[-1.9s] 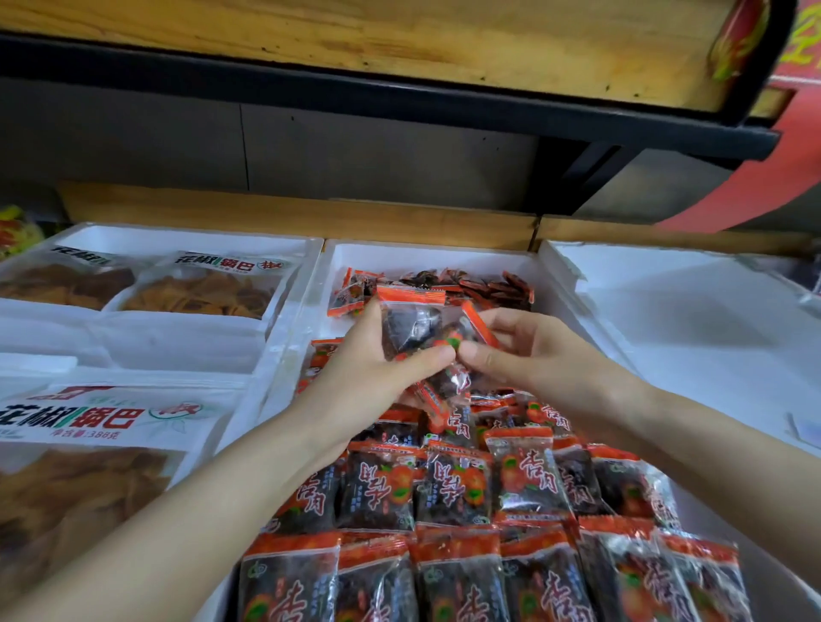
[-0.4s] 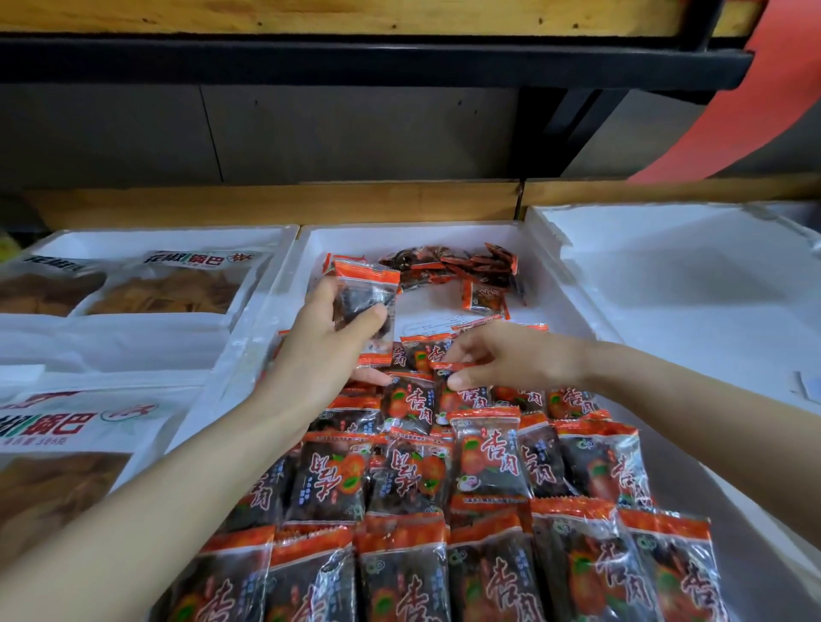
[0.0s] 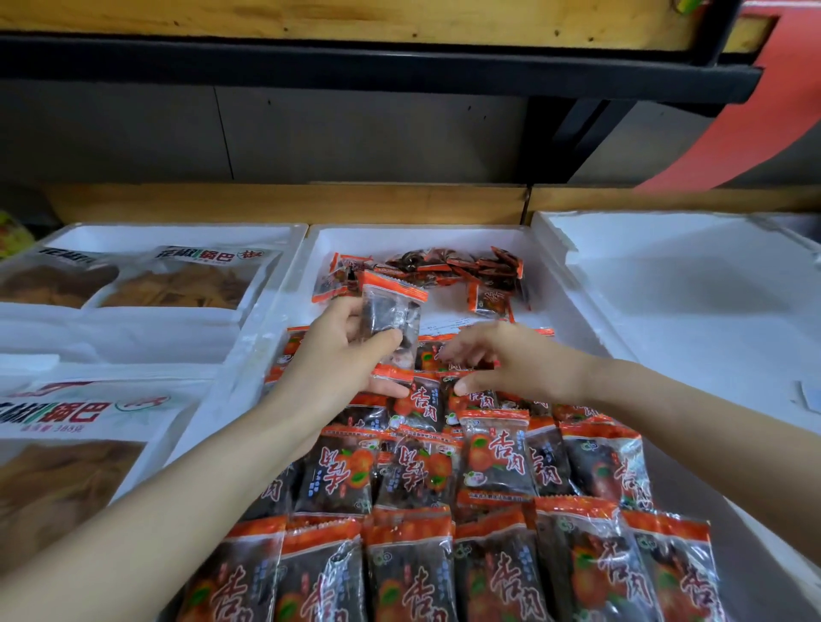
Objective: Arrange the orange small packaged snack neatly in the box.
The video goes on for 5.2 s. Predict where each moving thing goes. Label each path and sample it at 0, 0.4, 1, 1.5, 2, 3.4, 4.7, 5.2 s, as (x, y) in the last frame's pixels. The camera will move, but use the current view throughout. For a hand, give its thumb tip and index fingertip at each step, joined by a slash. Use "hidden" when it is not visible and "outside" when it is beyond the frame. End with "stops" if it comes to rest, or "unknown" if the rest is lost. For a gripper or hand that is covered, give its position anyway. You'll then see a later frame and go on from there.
small orange snack packet: (390, 323) (451, 326) (510, 347) (557, 314) (532, 377) (519, 380) stops
small orange snack packet: (490, 301) (490, 301) (490, 301) (490, 301) (490, 301) (490, 301) (501, 268) (532, 260)
small orange snack packet: hidden hidden hidden hidden hidden hidden (521, 236) (548, 296)
left hand: (399, 331)/(399, 304) (423, 344)/(448, 298) (502, 313)/(500, 291) (533, 325)/(515, 293) (504, 402)/(496, 408) (476, 303)/(476, 290) (492, 252)/(501, 254) (562, 274)/(541, 251)
right hand: (447, 376)/(434, 348) (460, 335)/(483, 326) (540, 382)/(547, 334) (584, 295)/(575, 309) (533, 346)/(532, 358) (530, 284)/(539, 269) (553, 230)/(542, 224) (570, 293)/(575, 266)

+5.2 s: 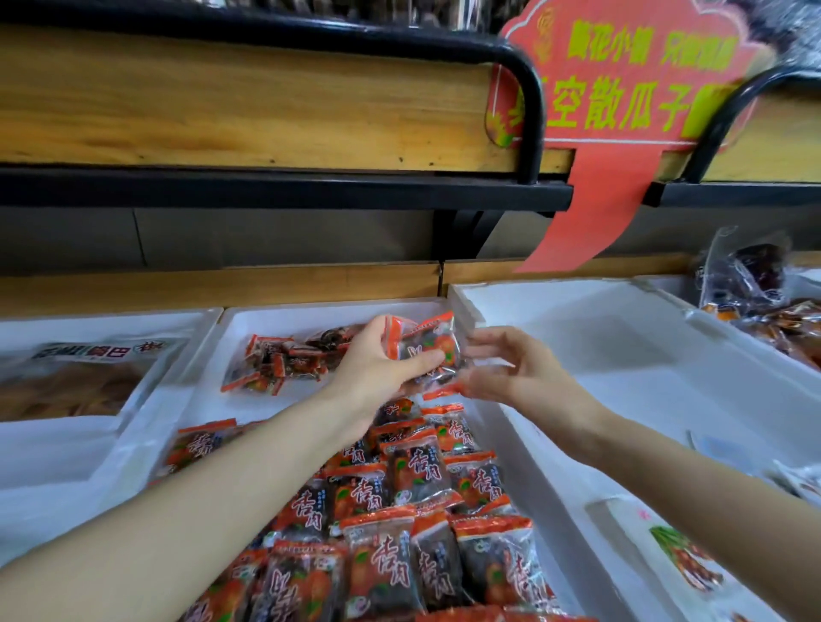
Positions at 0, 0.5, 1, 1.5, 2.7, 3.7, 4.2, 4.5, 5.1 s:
small orange snack packet: (423, 344) (424, 359) (415, 385) (407, 409) (561, 610) outside outside outside outside
small orange snack packet: (443, 378) (478, 394) (513, 385) (457, 435) (447, 426) stops
left hand: (448, 358)/(430, 336) (460, 357)/(459, 364) (424, 379)/(424, 367) (411, 398)/(403, 380) outside/(532, 590) outside/(528, 598) outside outside outside
right hand: (456, 376)/(461, 349) (495, 395)/(489, 416) (508, 375)/(520, 394) (450, 449)/(452, 441) outside outside/(580, 600) outside outside/(567, 607) outside/(568, 586)

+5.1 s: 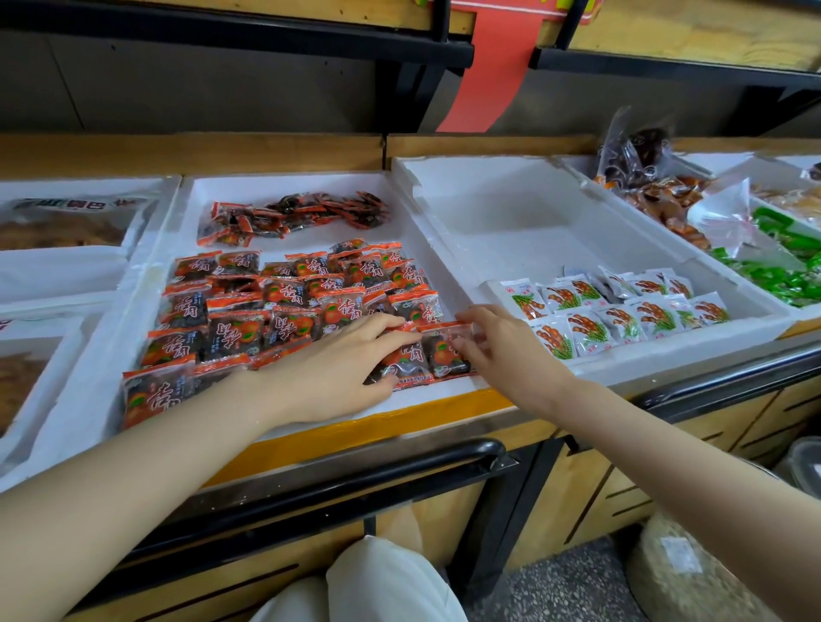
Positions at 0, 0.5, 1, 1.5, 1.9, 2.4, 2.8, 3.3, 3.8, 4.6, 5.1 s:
bunch of orange snack packets: hidden hidden hidden (301, 208) (306, 213) (281, 187) (282, 194) (259, 197) (268, 202) (267, 196) (253, 190)
small orange snack packet: hidden hidden hidden hidden hidden hidden hidden hidden hidden (337, 218) (321, 180)
left hand: (406, 368)/(432, 319) (407, 357)/(431, 323) (329, 226)/(340, 210) (308, 219)/(302, 177) (313, 232)/(312, 200) (286, 172)/(283, 190) (270, 160)/(290, 175) (248, 182)/(243, 190) (262, 161)/(276, 184) (285, 196)/(275, 179) (269, 185)/(258, 175)
right hand: (454, 333)/(453, 309) (448, 309)/(445, 311) (381, 206)/(382, 198) (358, 221)/(368, 184) (354, 223)/(355, 206) (339, 169)/(345, 164) (293, 202)/(284, 183) (312, 178)/(299, 170) (277, 194)/(263, 173) (327, 238)/(335, 212) (313, 178)/(318, 173)

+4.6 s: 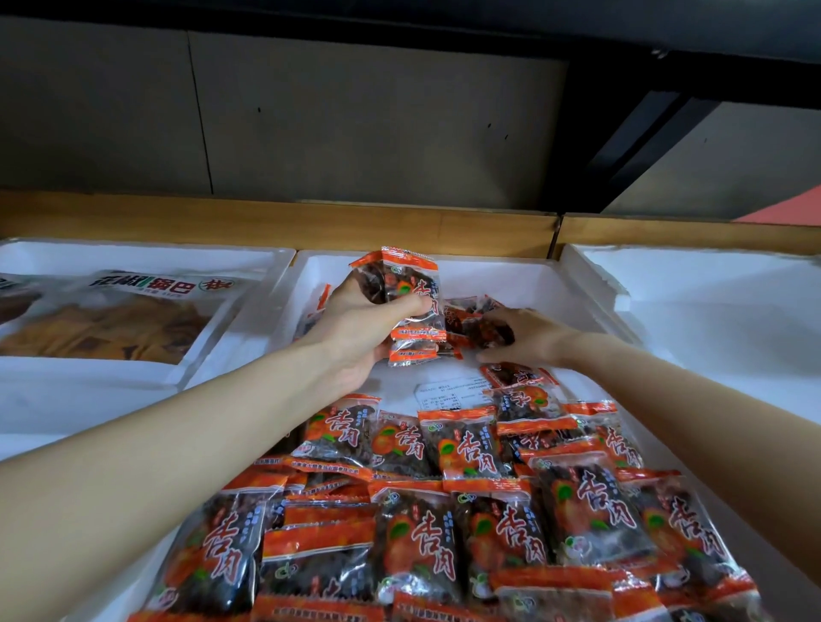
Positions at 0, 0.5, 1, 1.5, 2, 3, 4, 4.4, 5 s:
bunch of orange snack packets: (403, 301) (384, 293) (334, 317) (181, 384) outside outside outside outside outside
small orange snack packet: (485, 327) (483, 280) (407, 322) (389, 365) (373, 397) (213, 580) hidden hidden hidden
left hand: (430, 304)/(418, 276) (412, 290)/(396, 270) (376, 305)/(369, 285) (285, 443)/(272, 343) (27, 444)/(6, 323) outside unknown
right hand: (470, 358)/(480, 316) (473, 276)/(479, 268) (408, 334)/(354, 276) (251, 448)/(357, 389) (304, 447)/(321, 428) (100, 582)/(180, 513) outside/(313, 543) outside outside

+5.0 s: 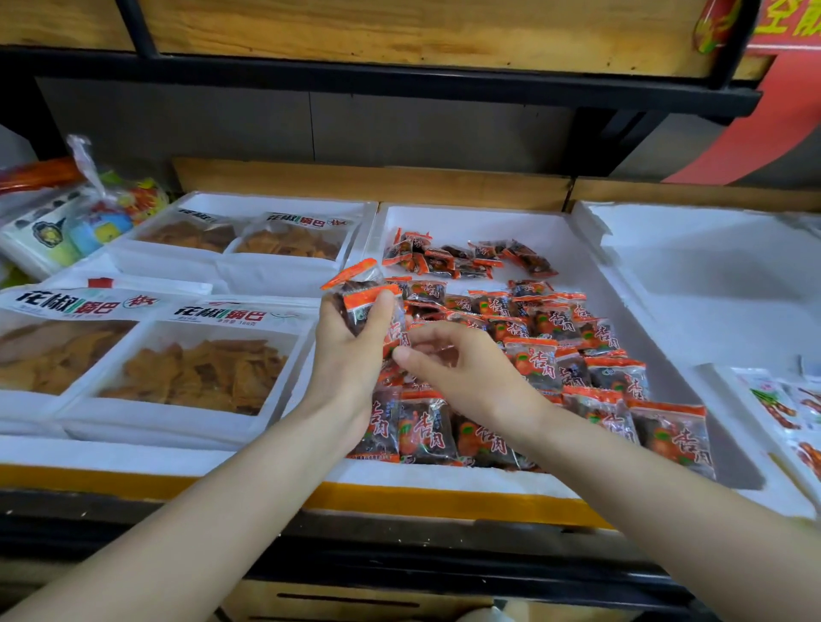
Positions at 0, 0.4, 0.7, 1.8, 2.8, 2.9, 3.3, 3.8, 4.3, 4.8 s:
bunch of orange snack packets: (369, 310) (401, 312) hidden hidden hidden hidden hidden hidden hidden hidden
small orange snack packet: hidden (420, 325) (492, 300) hidden hidden hidden hidden (384, 316) stops
small orange snack packet: hidden hidden (369, 279) (458, 301) (462, 274) (466, 259) (436, 243) (432, 256) (436, 285) (423, 310)
left hand: (387, 291)/(381, 286) (396, 268)/(391, 269) (351, 258)/(369, 263) (464, 282)/(447, 298) (463, 247)/(451, 231) (480, 262)/(467, 237) (439, 255)/(447, 247) (425, 253)/(417, 243) (426, 324)/(423, 306) (426, 340)/(424, 317)
right hand: (392, 349)/(398, 339) (423, 331)/(450, 364) (494, 304)/(507, 331) (453, 308)/(468, 312) (467, 247)/(473, 258) (467, 234)/(476, 248) (462, 240)/(458, 250) (427, 261)/(430, 250) (431, 268)/(434, 272) (417, 301)/(421, 307)

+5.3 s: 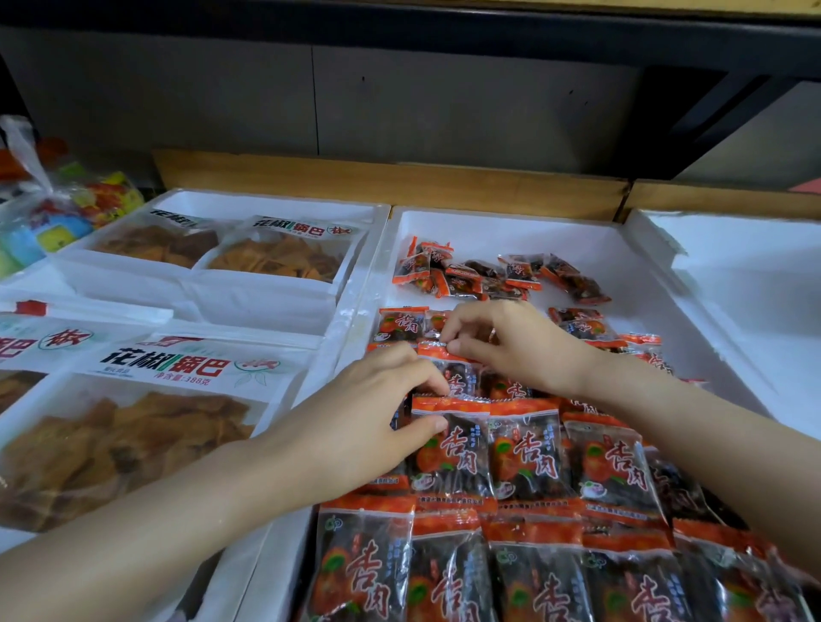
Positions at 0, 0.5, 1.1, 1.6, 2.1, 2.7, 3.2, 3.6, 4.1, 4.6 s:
bunch of orange snack packets: hidden (468, 269) (464, 280) (459, 243) (450, 242) (435, 239) (425, 251) (426, 266) (412, 235) (369, 258)
small orange snack packet: hidden hidden (509, 283) (518, 216) (499, 213) (439, 239) (429, 252) (430, 266) (416, 229) (377, 257)
small orange snack packet: hidden hidden hidden (513, 296) (513, 296) (513, 296) (504, 301) (492, 224) (436, 270) (419, 318)
left hand: (459, 409)/(468, 387) (482, 278)/(483, 245) (462, 291)/(464, 273) (468, 243)/(456, 232) (465, 243)/(460, 234) (434, 228)/(436, 227) (424, 241)/(431, 238) (427, 252)/(434, 253) (424, 233)/(437, 225) (377, 260)/(365, 242)
right hand: (446, 344)/(442, 347) (522, 278)/(519, 252) (503, 286)/(500, 281) (523, 206)/(514, 218) (506, 224)/(509, 217) (486, 232)/(478, 214) (499, 308)/(492, 291) (496, 227)/(493, 216) (440, 275)/(424, 250) (414, 310)/(415, 282)

